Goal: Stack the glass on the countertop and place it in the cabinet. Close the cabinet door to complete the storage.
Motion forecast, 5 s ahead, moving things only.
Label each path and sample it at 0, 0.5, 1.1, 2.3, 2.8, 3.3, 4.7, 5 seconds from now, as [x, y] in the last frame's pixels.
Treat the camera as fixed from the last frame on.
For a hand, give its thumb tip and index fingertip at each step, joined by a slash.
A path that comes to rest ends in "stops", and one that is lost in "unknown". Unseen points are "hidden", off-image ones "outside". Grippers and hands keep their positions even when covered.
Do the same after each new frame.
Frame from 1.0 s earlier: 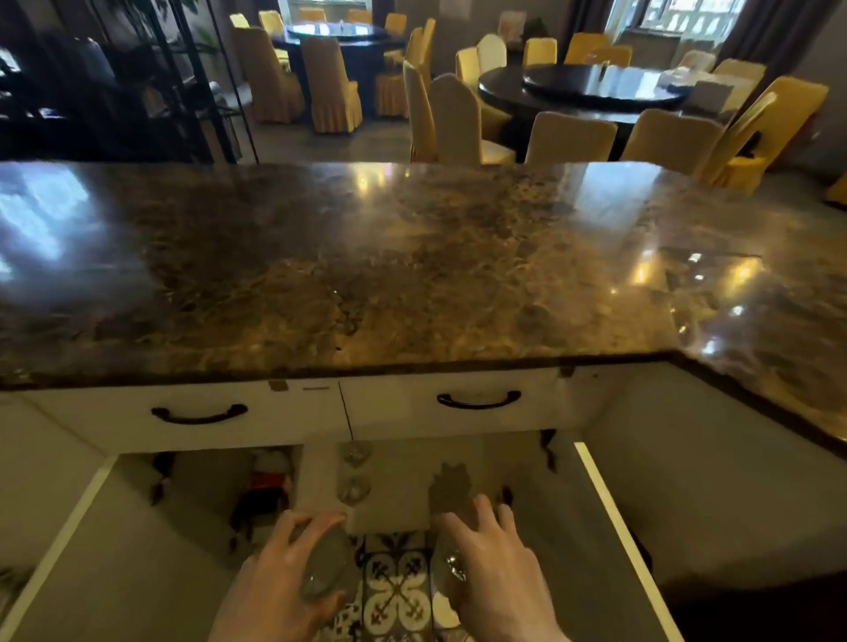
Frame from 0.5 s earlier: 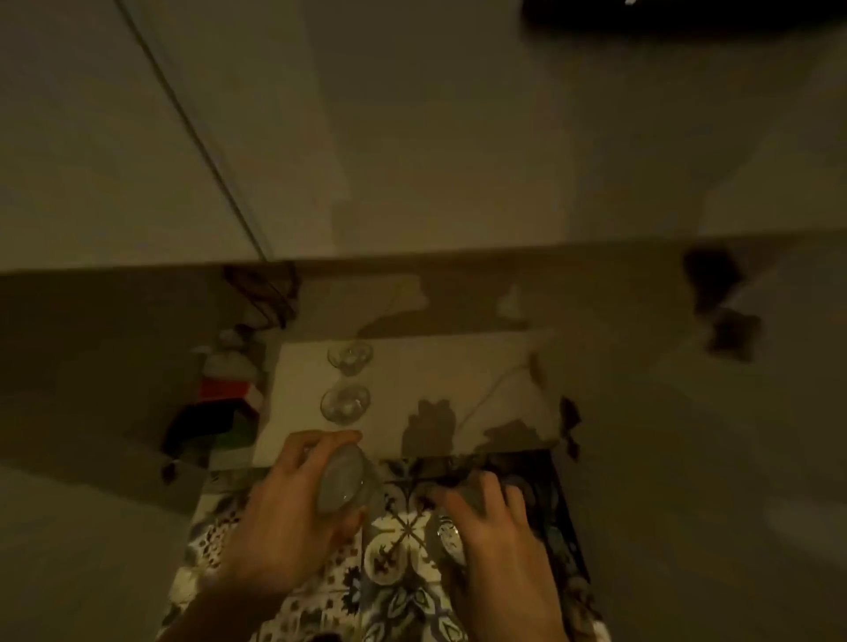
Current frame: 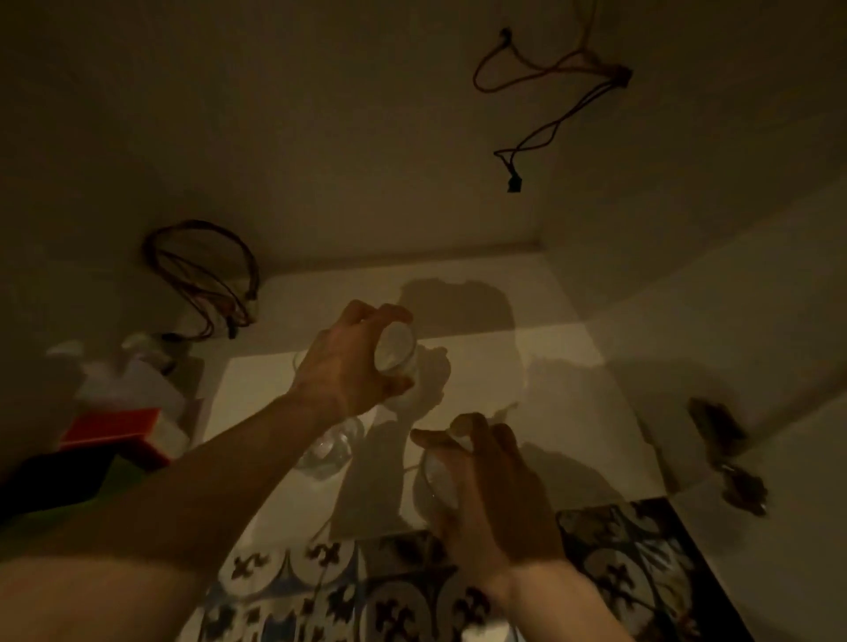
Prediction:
clear drinking glass: [394, 352] [391, 344] [388, 336] [374, 344] stops
clear drinking glass: [441, 479] [409, 442] [377, 417] stops
left hand: [412, 388]/[410, 317] [406, 367]/[402, 312] [395, 356]/[396, 307] [319, 448]/[310, 387] [359, 506]/[335, 425] unknown
right hand: [432, 494]/[411, 421] [400, 462]/[396, 387] [372, 428]/[360, 358] [421, 454]/[448, 385] [433, 526]/[472, 427] unknown

